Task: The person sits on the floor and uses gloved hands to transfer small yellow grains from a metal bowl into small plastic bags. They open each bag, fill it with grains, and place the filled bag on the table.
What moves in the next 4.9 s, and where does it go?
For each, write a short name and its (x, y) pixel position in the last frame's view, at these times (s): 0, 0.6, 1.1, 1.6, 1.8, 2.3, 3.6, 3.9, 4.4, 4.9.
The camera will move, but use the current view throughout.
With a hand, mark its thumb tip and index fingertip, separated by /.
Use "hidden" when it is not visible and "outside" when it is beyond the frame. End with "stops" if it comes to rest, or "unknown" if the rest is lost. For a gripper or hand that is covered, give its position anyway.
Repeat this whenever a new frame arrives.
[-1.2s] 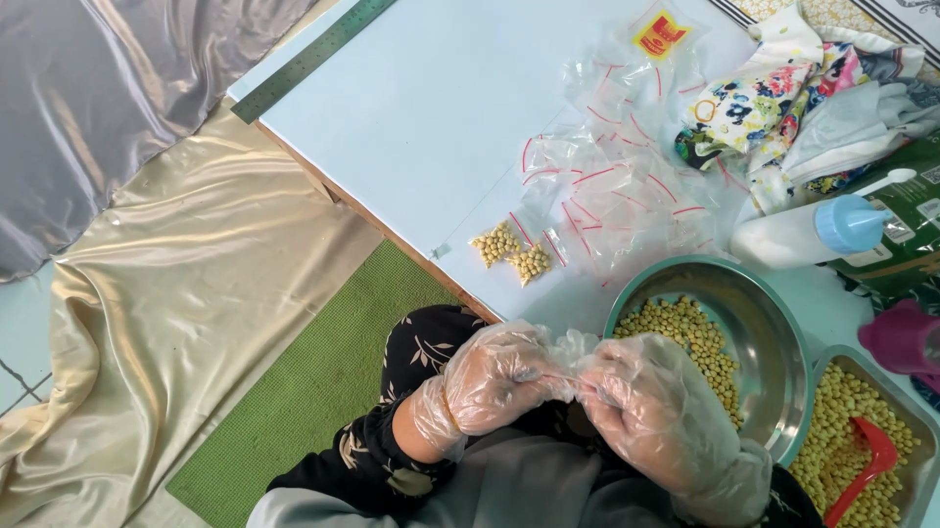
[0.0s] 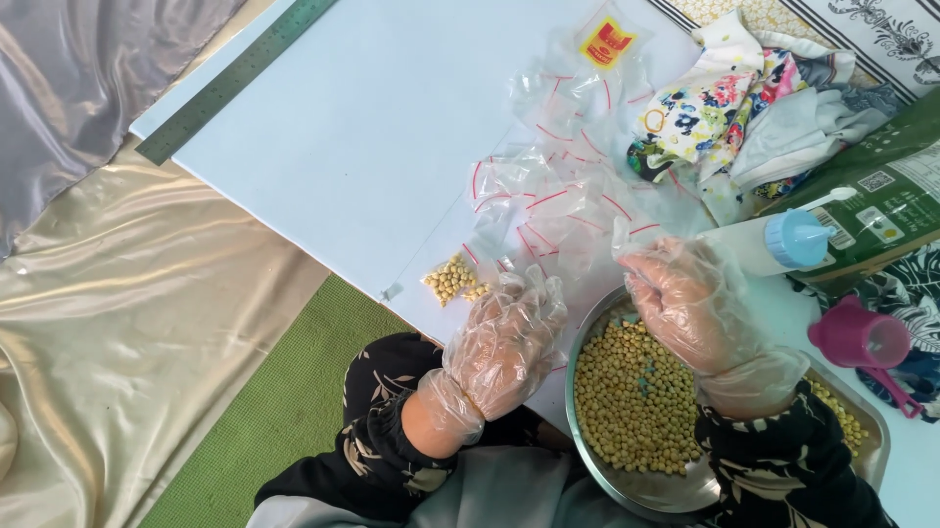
empty clear zip bag with red seal: hidden (636, 230) (662, 328) (721, 412) (749, 434) (717, 440) (704, 425) (708, 423) (708, 432) (711, 436)
left hand: (549, 359)/(565, 304) (575, 294)/(571, 281) (606, 346)/(617, 332) (684, 421)/(701, 385) (741, 489)/(827, 426) (725, 452)/(763, 406) (719, 452)/(725, 373) (717, 459)/(716, 378) (700, 453)/(744, 408) (734, 455)/(782, 418)
right hand: (639, 284)/(622, 257) (648, 272)/(630, 246) (697, 337)/(710, 294) (738, 447)/(752, 421) (746, 451)/(750, 437) (728, 445)/(729, 424) (701, 430)/(708, 425) (732, 428)/(729, 414) (717, 433)/(716, 422) (698, 435)/(703, 421)

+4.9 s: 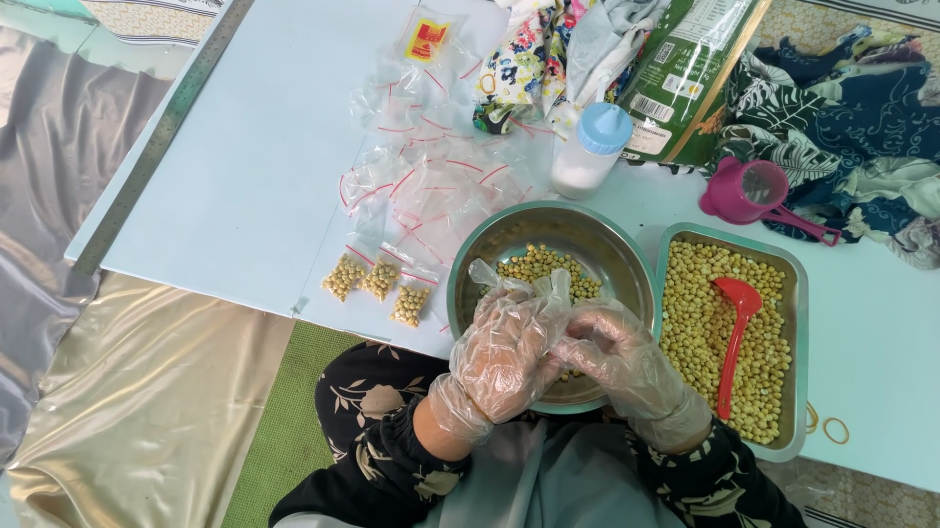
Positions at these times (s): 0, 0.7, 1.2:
left hand: (568, 344)/(570, 297) (573, 348)/(563, 303) (561, 350)/(557, 313)

